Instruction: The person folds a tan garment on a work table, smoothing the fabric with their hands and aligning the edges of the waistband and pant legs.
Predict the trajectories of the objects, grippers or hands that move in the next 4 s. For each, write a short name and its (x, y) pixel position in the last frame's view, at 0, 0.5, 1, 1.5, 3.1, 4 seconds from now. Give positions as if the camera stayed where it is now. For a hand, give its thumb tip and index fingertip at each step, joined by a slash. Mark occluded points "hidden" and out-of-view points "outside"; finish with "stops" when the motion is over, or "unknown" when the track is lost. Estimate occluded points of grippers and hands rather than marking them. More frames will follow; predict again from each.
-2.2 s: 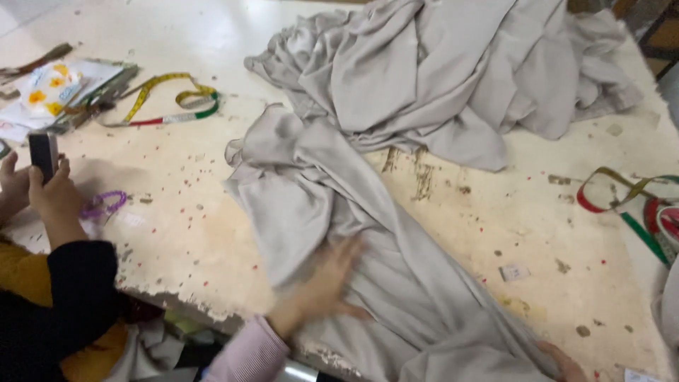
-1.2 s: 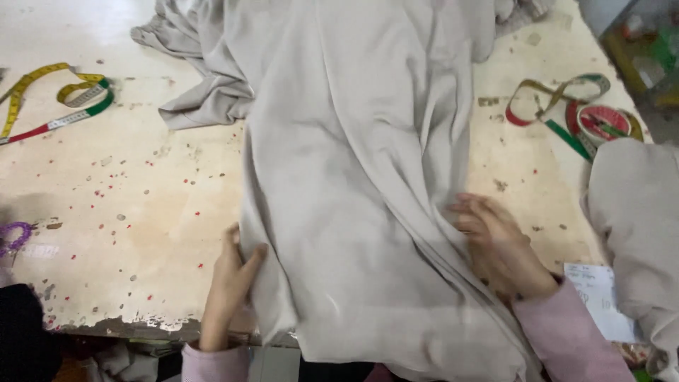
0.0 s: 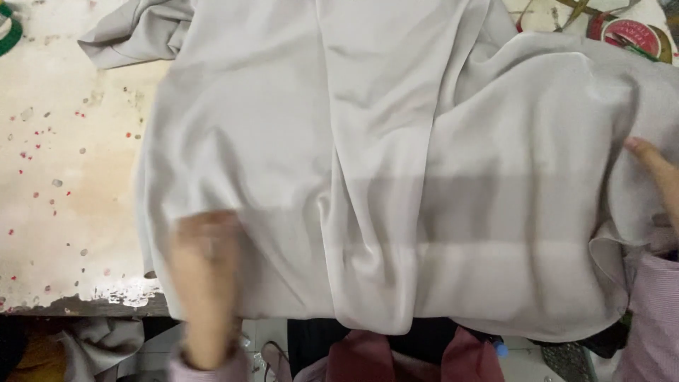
tan garment: (366, 159) (376, 159) (379, 142) (359, 146) (309, 181) (317, 176)
left hand: (228, 228)/(220, 220) (200, 166)/(206, 168) (179, 220)/(159, 198) (107, 255)/(99, 250) (117, 324)/(103, 298) (147, 293)/(138, 268)

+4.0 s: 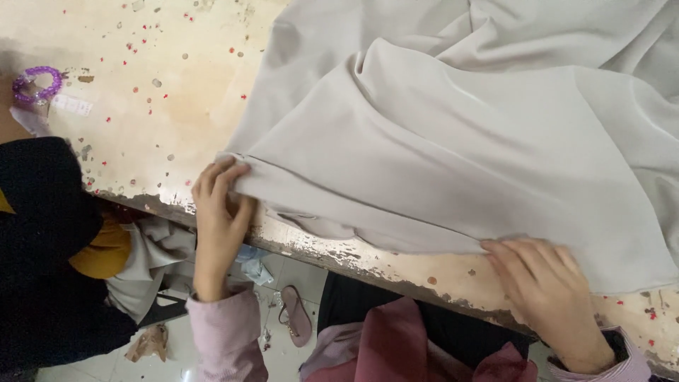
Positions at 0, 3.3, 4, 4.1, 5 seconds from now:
tan garment: (467, 122) (483, 111) (477, 109) (475, 106) (438, 115)
left hand: (249, 198)/(247, 171) (168, 149)/(181, 152) (210, 104)/(224, 100) (208, 105)/(222, 102) (269, 147)/(260, 115)
right hand: (490, 261)/(488, 241) (615, 321)/(592, 301) (600, 156)/(606, 117) (604, 152)/(608, 113) (452, 276)/(450, 223)

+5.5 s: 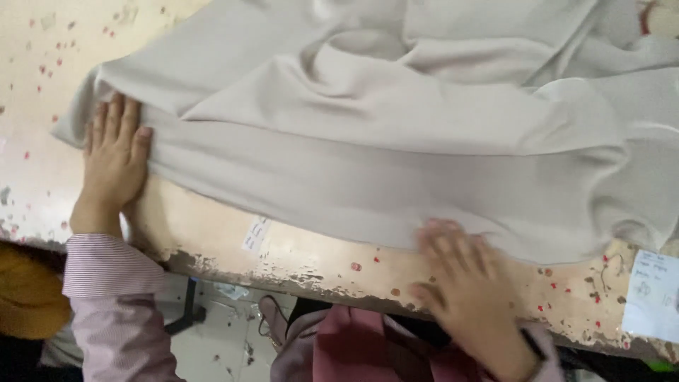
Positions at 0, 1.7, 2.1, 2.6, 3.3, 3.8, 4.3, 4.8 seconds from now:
tan garment: (382, 106) (417, 122) (405, 132) (416, 127) (422, 127) (419, 124) (428, 112) (417, 121)
right hand: (408, 287)/(420, 230) (523, 263)/(508, 243) (555, 288)/(543, 267) (668, 310)/(661, 297) (663, 267)/(665, 263) (644, 323)/(647, 310) outside (475, 259)/(483, 239)

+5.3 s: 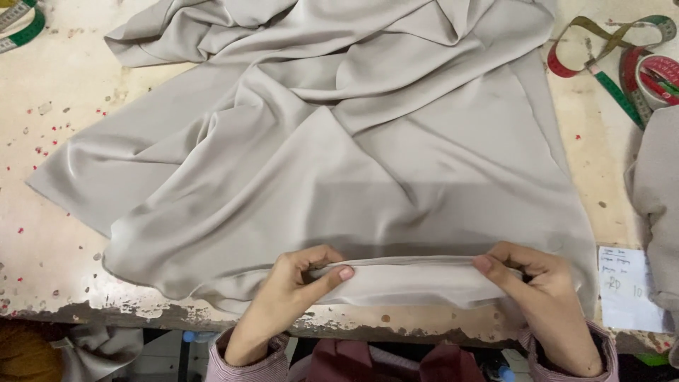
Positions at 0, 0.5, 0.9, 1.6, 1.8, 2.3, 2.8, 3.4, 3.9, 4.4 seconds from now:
tan garment: (350, 164) (353, 166) (355, 167) (358, 168) (358, 173) (366, 173) (391, 175) (396, 176) (398, 179) (400, 182)
left hand: (353, 271)/(349, 282) (340, 272)/(343, 275) (355, 271)/(352, 271) (321, 283)/(324, 285) (320, 279)/(308, 298) (291, 292)/(308, 276) (262, 260)/(254, 259) (260, 287)/(256, 246) (155, 290)/(155, 282) (98, 267)/(107, 257)
right hand: (478, 257)/(483, 279) (559, 262)/(560, 273) (571, 259)/(575, 250) (481, 259)/(475, 259) (510, 257)/(507, 261) unknown

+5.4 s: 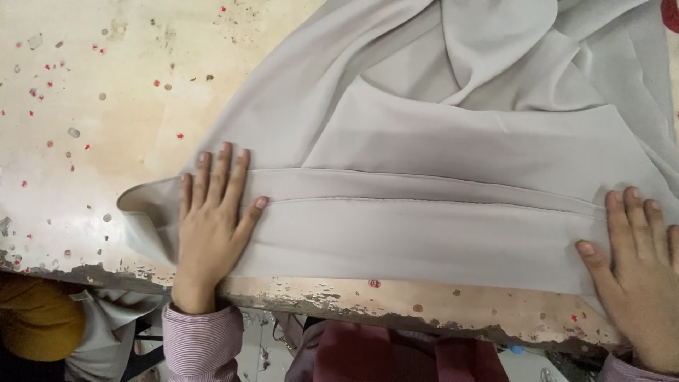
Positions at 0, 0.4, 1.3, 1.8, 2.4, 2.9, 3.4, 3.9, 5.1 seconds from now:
tan garment: (446, 149) (437, 143) (452, 147) (428, 169) (419, 149) (370, 189) (559, 287) outside (476, 161)
left hand: (263, 202)/(244, 152) (219, 227)/(217, 218) (166, 90)/(178, 96) (115, 122)/(110, 120) (201, 116)/(198, 90) (553, 216)/(580, 172) (412, 337)/(390, 309) (355, 136)/(380, 32) (125, 149)/(146, 188)
right hand: (584, 245)/(613, 194) (599, 268)/(607, 259) unknown

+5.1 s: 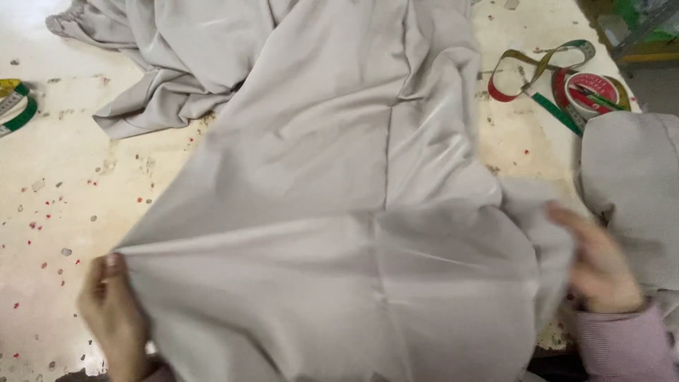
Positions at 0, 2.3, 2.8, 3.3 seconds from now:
tan garment: (355, 218) (317, 224) (312, 221) (321, 214)
left hand: (112, 257)/(126, 283) (171, 353)/(149, 323) (216, 243)/(198, 215) (183, 228)/(168, 200)

